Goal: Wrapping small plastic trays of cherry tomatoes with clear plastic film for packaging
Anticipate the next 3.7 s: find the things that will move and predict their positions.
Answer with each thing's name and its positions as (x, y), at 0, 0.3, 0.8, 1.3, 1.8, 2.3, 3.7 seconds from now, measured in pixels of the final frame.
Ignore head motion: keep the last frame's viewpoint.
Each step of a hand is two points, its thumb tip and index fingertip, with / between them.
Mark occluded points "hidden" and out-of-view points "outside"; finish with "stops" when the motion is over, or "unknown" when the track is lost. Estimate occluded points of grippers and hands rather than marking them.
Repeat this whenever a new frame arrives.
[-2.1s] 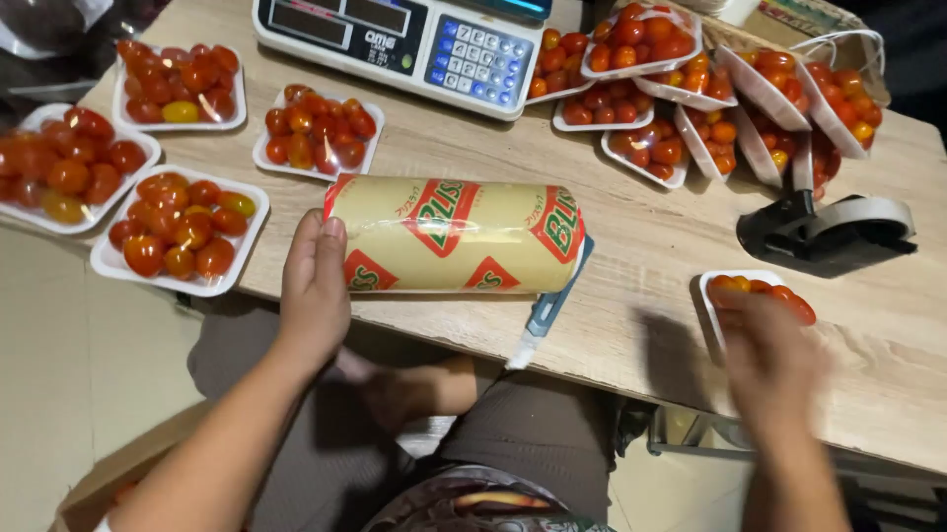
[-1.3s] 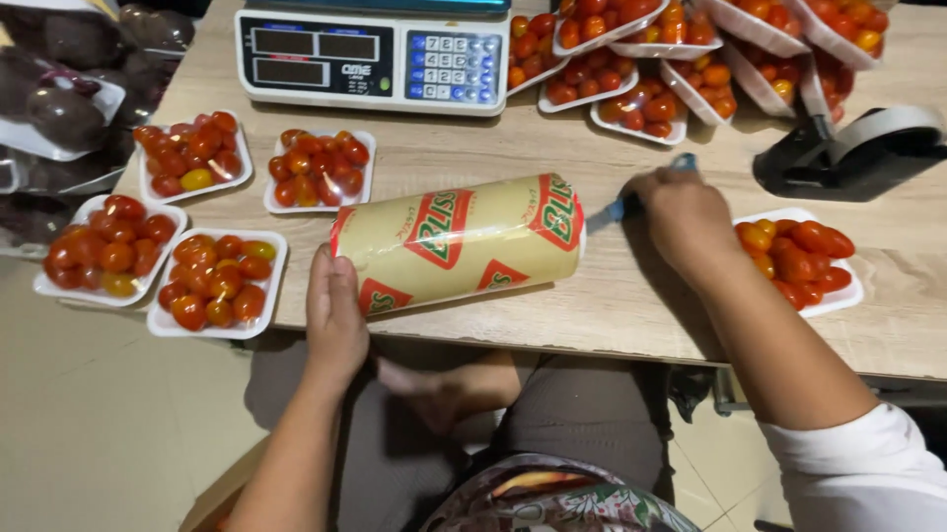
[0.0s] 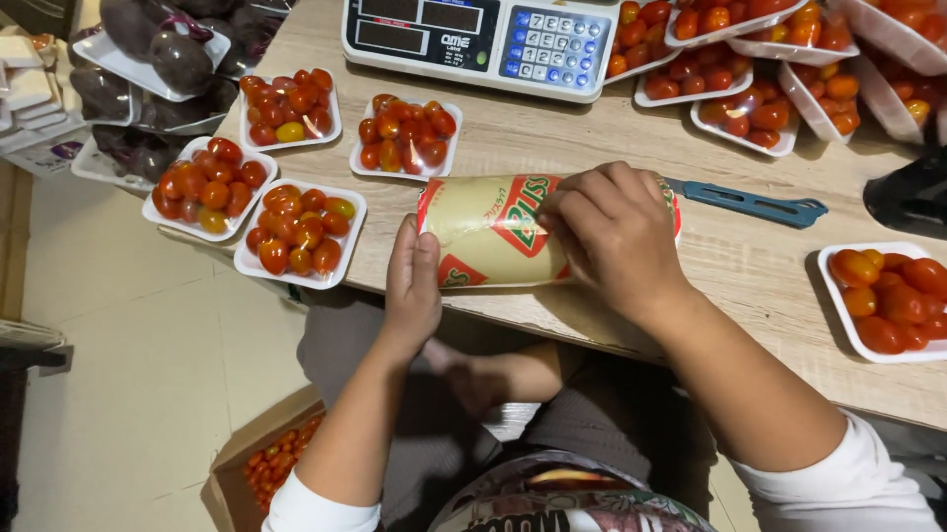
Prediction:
yellow roll of plastic film: (545, 231) (547, 227) (553, 224) (566, 223) (575, 218) (571, 223) (555, 228)
left hand: (420, 230)/(450, 228) (437, 242)/(391, 194) (446, 220)/(445, 225) (464, 244)/(466, 246) (506, 251)/(503, 224) (542, 261)/(537, 262) (592, 298)/(588, 294)
right hand: (547, 208)/(550, 211) (553, 228)/(551, 212) (545, 239)/(548, 211) (518, 219)/(522, 220) (538, 246)/(536, 246) (589, 239)/(586, 221) (872, 273)/(869, 275)

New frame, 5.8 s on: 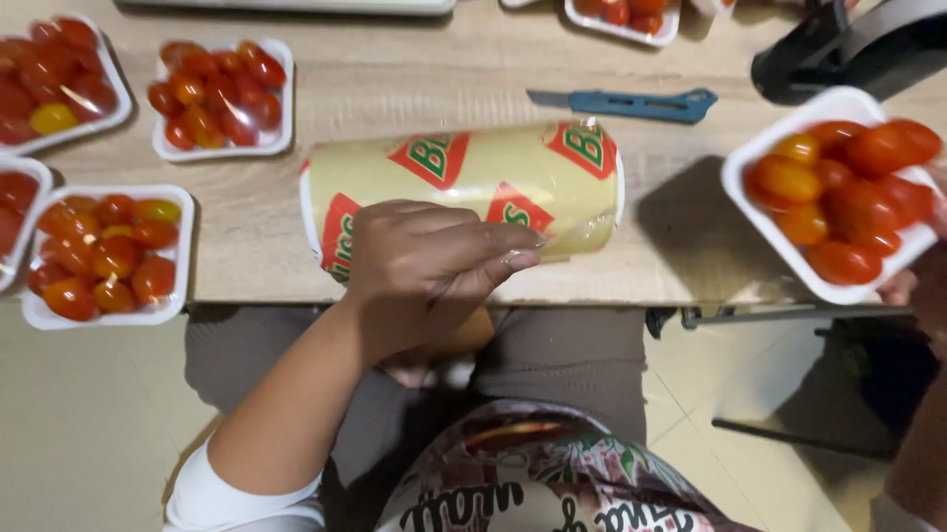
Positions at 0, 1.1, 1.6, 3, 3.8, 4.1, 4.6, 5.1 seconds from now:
yellow roll of plastic film: (463, 197) (508, 218) stops
white tray of cherry tomatoes: (836, 192) hidden (502, 139) (510, 155) (508, 160) (507, 159) (501, 139) (500, 152)
left hand: (531, 256)/(536, 249) outside/(866, 72) outside outside outside/(513, 9) outside/(510, 11) outside (443, 0)/outside
right hand: (917, 187)/(858, 169) (561, 21)/outside (556, 44)/(523, 38) (596, 40)/outside outside outside outside/(523, 42) outside/(515, 42)

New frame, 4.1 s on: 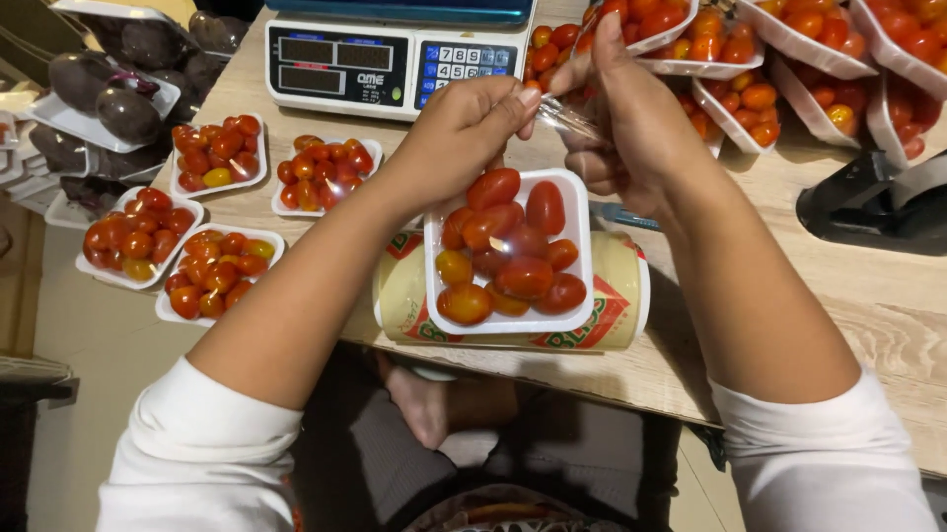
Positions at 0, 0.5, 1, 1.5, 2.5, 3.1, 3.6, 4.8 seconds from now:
yellow roll of plastic film: (511, 296) (511, 296) (511, 296) (511, 296) (511, 296) (511, 296) (508, 294) (530, 239)
white tray of cherry tomatoes: (509, 248) (513, 231) (512, 242) (520, 248) (517, 248) (515, 240) (513, 248) (537, 379)
left hand: (535, 95)/(521, 139) (502, 89)/(485, 81) (479, 126)/(475, 98) (476, 184)/(490, 171) (465, 193)/(489, 196) (462, 159)/(486, 178) (460, 164)/(494, 172) (487, 297)/(512, 313)
right hand: (607, 24)/(563, 92) (536, 118)/(538, 160) (531, 120)/(533, 159) (526, 167)/(513, 161) (559, 169)/(609, 214) (576, 153)/(595, 217) (606, 226)/(589, 211) (721, 398)/(636, 383)

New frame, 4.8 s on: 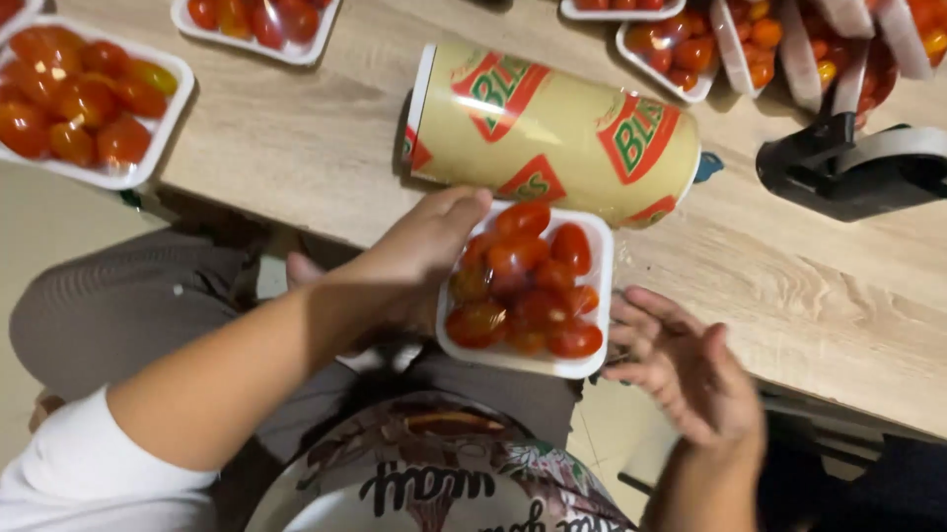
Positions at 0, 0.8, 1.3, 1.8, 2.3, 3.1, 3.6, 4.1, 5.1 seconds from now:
blue utility knife: (707, 166) (707, 166) (707, 166) (707, 166) (710, 169) (715, 176) (653, 191) (859, 148) (506, 132)
white tray of cherry tomatoes: (525, 287) (513, 316) (522, 306) (522, 299) (510, 317) (505, 289) (507, 286) (515, 277) (514, 322)
left hand: (487, 189)/(504, 213) (486, 228)/(491, 262) (403, 227)/(408, 264) (494, 208)/(538, 235) (492, 218)/(522, 222) (495, 188)/(531, 188) (495, 177)/(532, 183) (496, 160)/(524, 205) (509, 192)/(556, 245)
right hand: (727, 316)/(632, 298) (610, 248)/(546, 230) (588, 252)/(548, 221) (637, 272)/(597, 253) (662, 182)/(662, 140) (763, 183)/(748, 165) (736, 161)/(622, 171) (921, 171)/(885, 144) (536, 133)/(490, 105)

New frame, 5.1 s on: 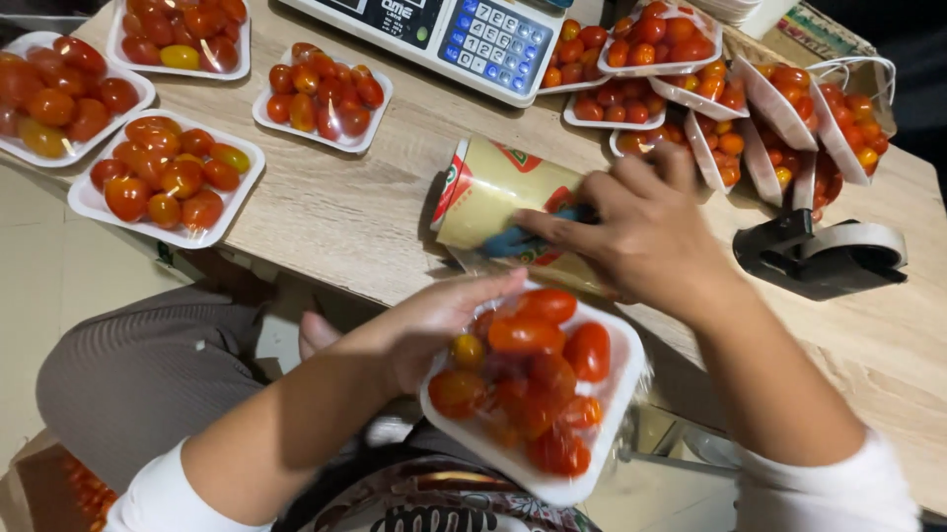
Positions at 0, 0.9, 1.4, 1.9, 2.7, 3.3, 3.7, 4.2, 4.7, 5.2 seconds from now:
yellow roll of plastic film: (540, 214) (648, 250) hidden hidden hidden hidden hidden hidden hidden hidden
blue utility knife: (533, 232) (881, 276) hidden hidden (692, 261) (692, 261) (666, 262) (754, 271) stops
white tray of cherry tomatoes: (533, 387) (304, 429) (353, 426) (349, 431) (544, 243) (536, 265) (523, 268) (531, 267) (515, 252) (522, 256)
left hand: (529, 276)/(568, 321) (272, 338)/(317, 332) (321, 330)/(368, 340) (310, 339)/(356, 348) (504, 157)/(552, 171) (511, 203)/(534, 217) (492, 202)/(516, 216) (500, 205)/(520, 216) (466, 190)/(496, 200) (471, 192)/(501, 203)
right hand: (550, 229)/(516, 208) (778, 261)/(828, 266) unknown

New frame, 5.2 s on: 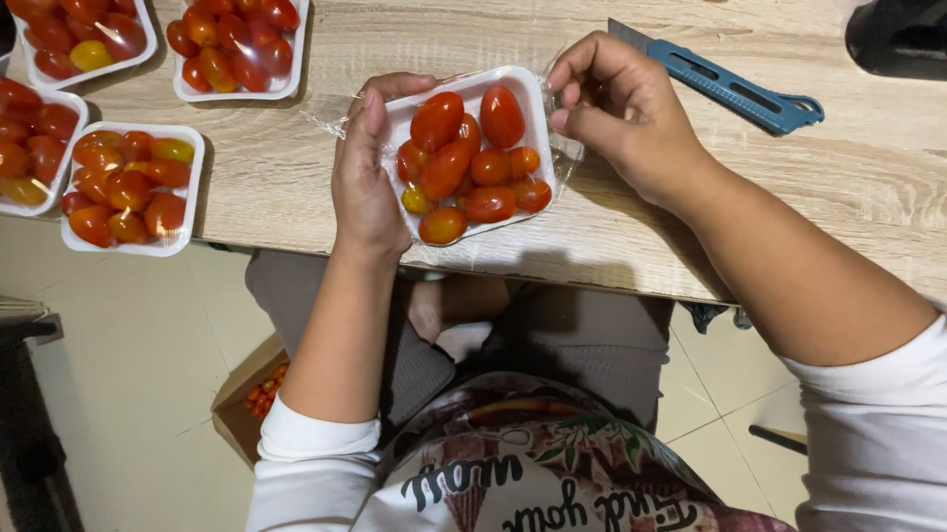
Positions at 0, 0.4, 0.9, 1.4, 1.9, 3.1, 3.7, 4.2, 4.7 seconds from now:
white tray of cherry tomatoes: (471, 155) (459, 145) (466, 152) (468, 154) (451, 143) (436, 131) (439, 130) (442, 134) (456, 145)
left hand: (371, 94)/(423, 93) (360, 91)/(409, 86) (366, 92)/(417, 88) (376, 91)/(428, 89) (348, 86)/(395, 77) (324, 87)/(372, 73) (328, 86)/(374, 71) (326, 92)/(378, 74) (354, 94)/(409, 85)
right hand: (553, 114)/(557, 94) (622, 40)/(621, 45) (568, 77)/(578, 83) (579, 50)/(587, 64) (574, 133)/(567, 74) (565, 101)/(556, 97) (569, 80)/(576, 89) (577, 76)/(576, 79) (561, 66)/(570, 83)

